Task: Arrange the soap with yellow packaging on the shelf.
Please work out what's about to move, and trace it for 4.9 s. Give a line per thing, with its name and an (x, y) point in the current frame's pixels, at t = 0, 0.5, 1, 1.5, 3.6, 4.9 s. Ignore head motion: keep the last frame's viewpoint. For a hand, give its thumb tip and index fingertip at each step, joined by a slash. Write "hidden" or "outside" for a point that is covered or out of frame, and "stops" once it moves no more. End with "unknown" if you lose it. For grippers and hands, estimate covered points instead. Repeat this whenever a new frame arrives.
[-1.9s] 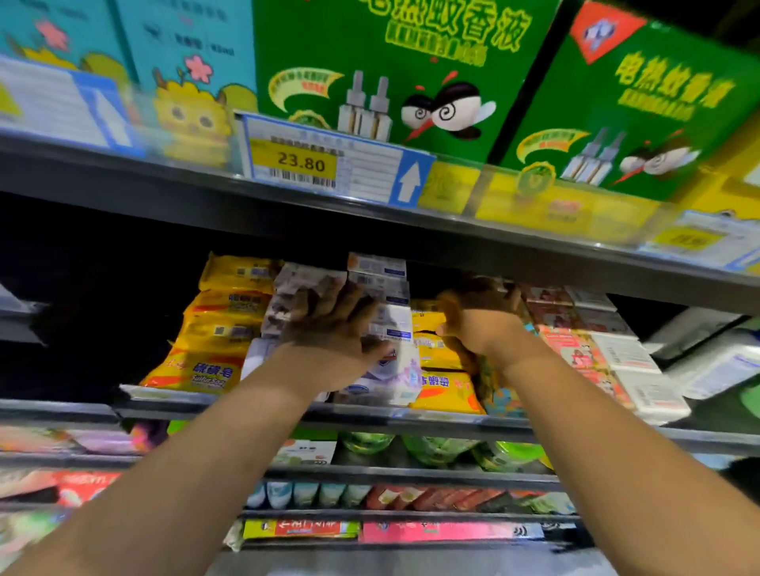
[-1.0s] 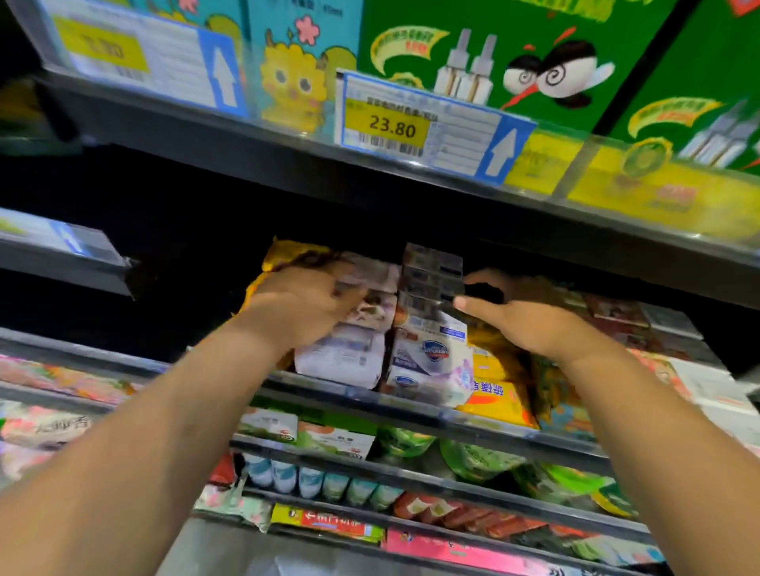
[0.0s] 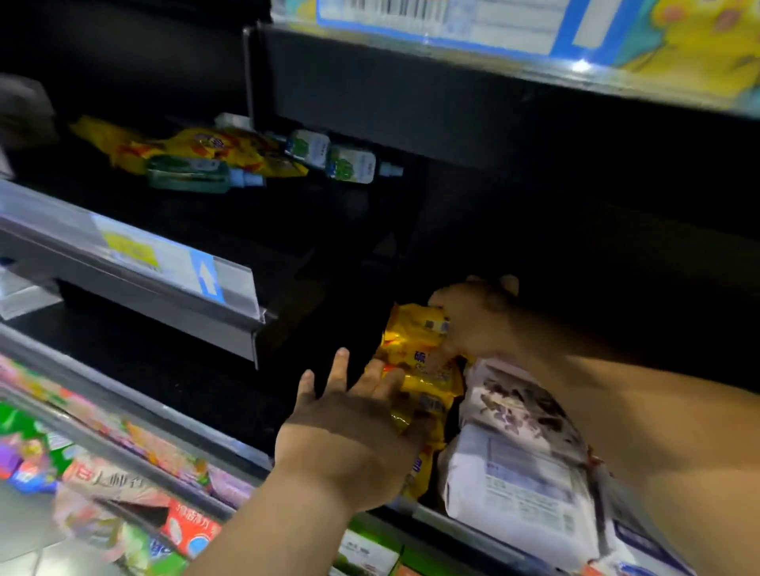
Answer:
yellow sulfur soap packet: (418, 324) (534, 322) (562, 355) (560, 357) (715, 442) hidden
yellow sulfur soap packet: hidden (437, 325) (445, 328) (450, 333) (633, 420) (711, 431)
left hand: (433, 413)/(405, 356) (417, 353)/(406, 347) (453, 342)/(421, 293) (442, 351)/(434, 308) (637, 463)/(643, 401) (709, 443)/(711, 401)
right hand: (422, 371)/(428, 315) (504, 361)/(518, 309) (557, 389)/(550, 340) (545, 380)/(547, 318) (718, 437)/(692, 400) outside

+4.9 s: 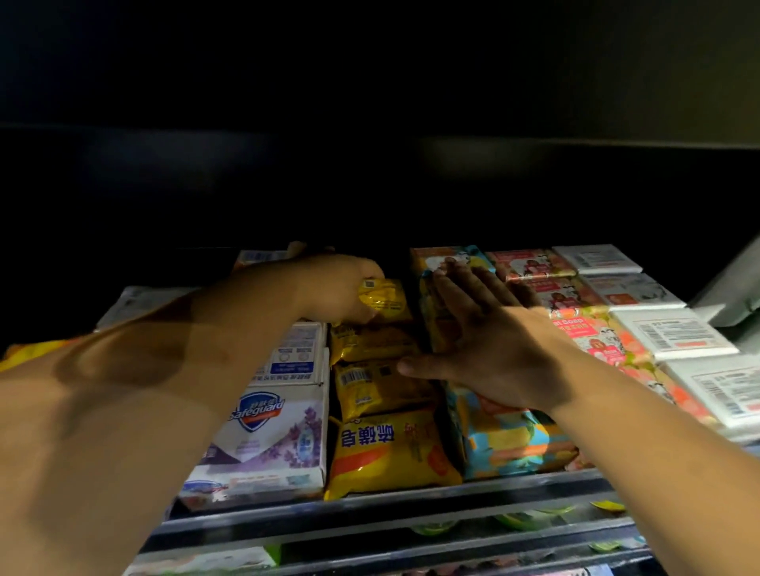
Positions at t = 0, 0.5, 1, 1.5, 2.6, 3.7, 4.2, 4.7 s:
yellow sulfur soap packet: (380, 299) (363, 298) stops
yellow sulfur soap packet: (64, 362) (64, 362) (64, 362) (64, 362) (3, 368) (95, 371) (193, 363) (410, 339)
yellow sulfur soap packet: (30, 420) (30, 420) (30, 420) (30, 420) (30, 420) (45, 407) (12, 332) (234, 294)
left hand: (376, 311)/(384, 272) (235, 362)/(256, 316) outside outside outside (46, 437)/(67, 377) (8, 349)/(5, 304) (232, 317)/(233, 246)
right hand: (411, 368)/(433, 259) (420, 327)/(429, 308) (35, 421)/(87, 342) outside/(29, 331) (29, 432)/(15, 349) (59, 415)/(144, 342) (177, 397)/(246, 341) (413, 365)/(460, 334)

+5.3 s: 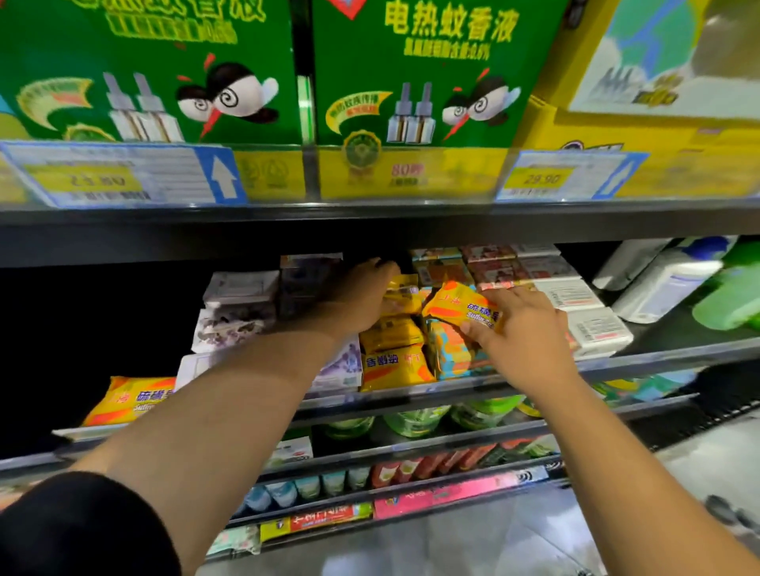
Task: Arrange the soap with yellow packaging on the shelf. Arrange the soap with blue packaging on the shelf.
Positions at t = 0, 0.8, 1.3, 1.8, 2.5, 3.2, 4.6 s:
yellow sulfur soap packet: (460, 308) (383, 326) (380, 333) (393, 323) stops
yellow sulfur soap packet: (400, 297) (381, 296) stops
yellow sulfur soap packet: (133, 400) (133, 400) (133, 400) (133, 400) (153, 386) (136, 336) (416, 358)
left hand: (400, 308)/(394, 274) (334, 328)/(334, 298) (329, 336)/(329, 296) (176, 344)/(184, 322) (156, 393)/(168, 353) (156, 352)/(134, 311) (420, 363)/(407, 350)
right hand: (464, 322)/(484, 295) (395, 331)/(387, 299) (375, 324)/(378, 302) (233, 351)/(245, 304) (205, 364)/(217, 318) (237, 341)/(242, 315) (481, 365)/(478, 327)

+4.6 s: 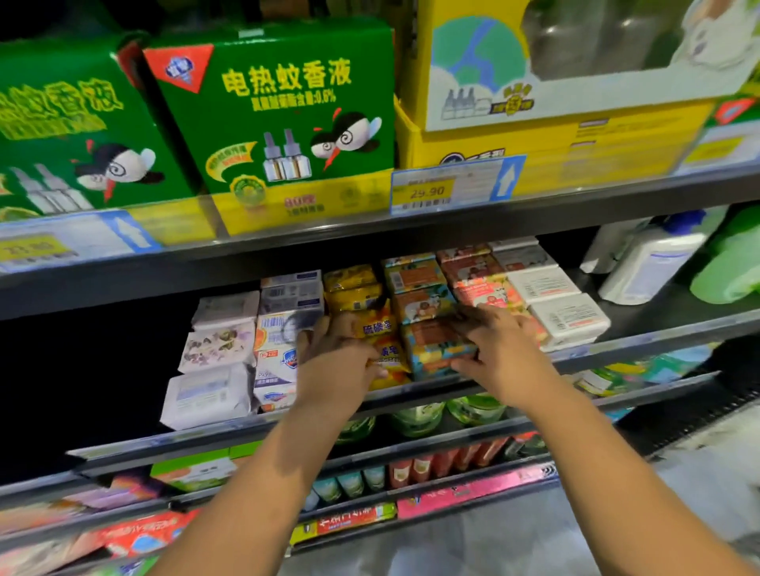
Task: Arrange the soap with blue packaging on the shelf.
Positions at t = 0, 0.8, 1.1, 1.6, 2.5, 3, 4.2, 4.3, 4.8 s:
blue and orange soap box: (437, 343) (438, 344) (439, 343) (397, 375) (278, 391) (284, 383) (262, 394) (232, 383) (242, 383)
left hand: (389, 366)/(379, 354) (399, 381)/(390, 352) (403, 379)/(391, 352) (389, 393)/(371, 341) (273, 415)/(256, 365) (275, 422)/(257, 341) (241, 425)/(228, 355) (230, 408)/(209, 351) (247, 418)/(206, 336)
right hand: (449, 363)/(447, 326) (440, 356)/(440, 306) (437, 371)/(444, 313) (393, 362)/(394, 362) (301, 355)/(278, 369) (300, 359)/(295, 353) (275, 358)/(274, 358) (237, 376)/(250, 358) (217, 453)/(232, 386)

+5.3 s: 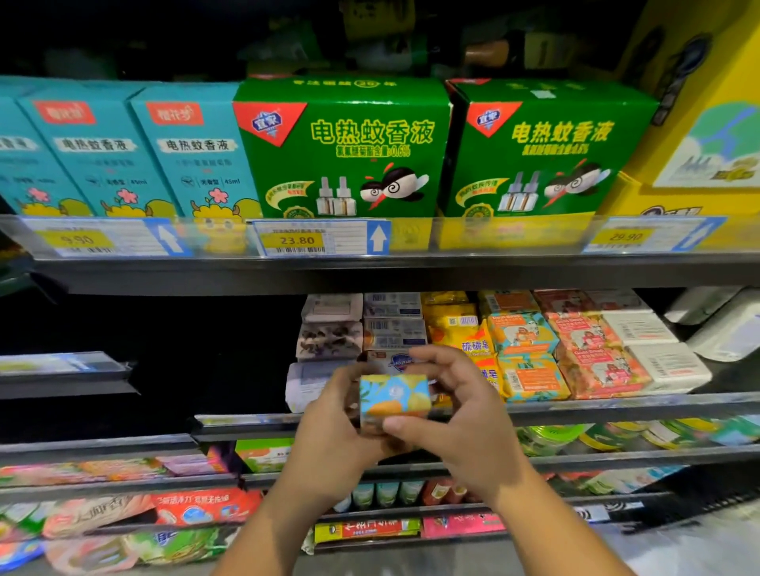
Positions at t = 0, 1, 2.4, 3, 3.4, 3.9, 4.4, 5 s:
blue and orange soap box: (395, 400) (377, 372) outside outside outside outside outside outside
left hand: (407, 444)/(382, 375) (342, 350)/(353, 352) outside outside outside outside outside outside
right hand: (383, 426)/(408, 356) (392, 350)/(388, 357) outside outside outside outside outside outside

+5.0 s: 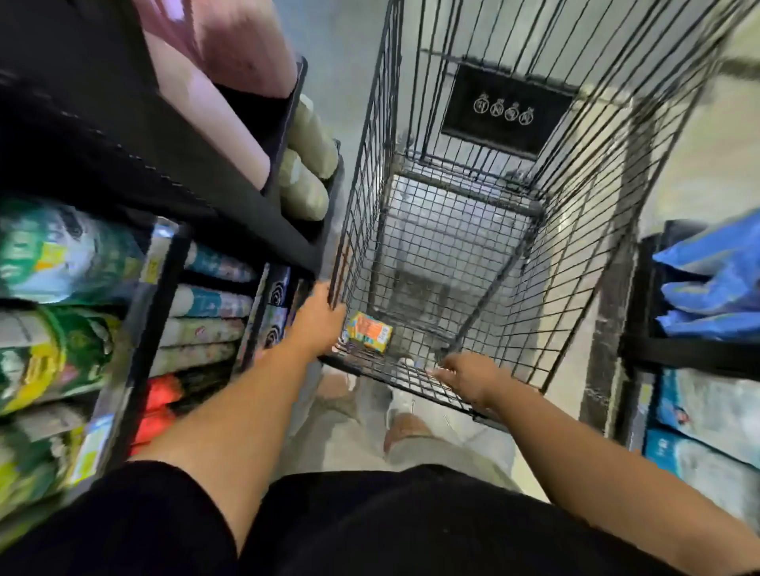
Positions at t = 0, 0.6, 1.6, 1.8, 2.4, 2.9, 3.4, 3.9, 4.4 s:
left hand: (343, 305)/(337, 288) outside outside outside outside outside unknown
right hand: (432, 368)/(443, 368) (180, 470)/(169, 440) outside outside outside outside unknown

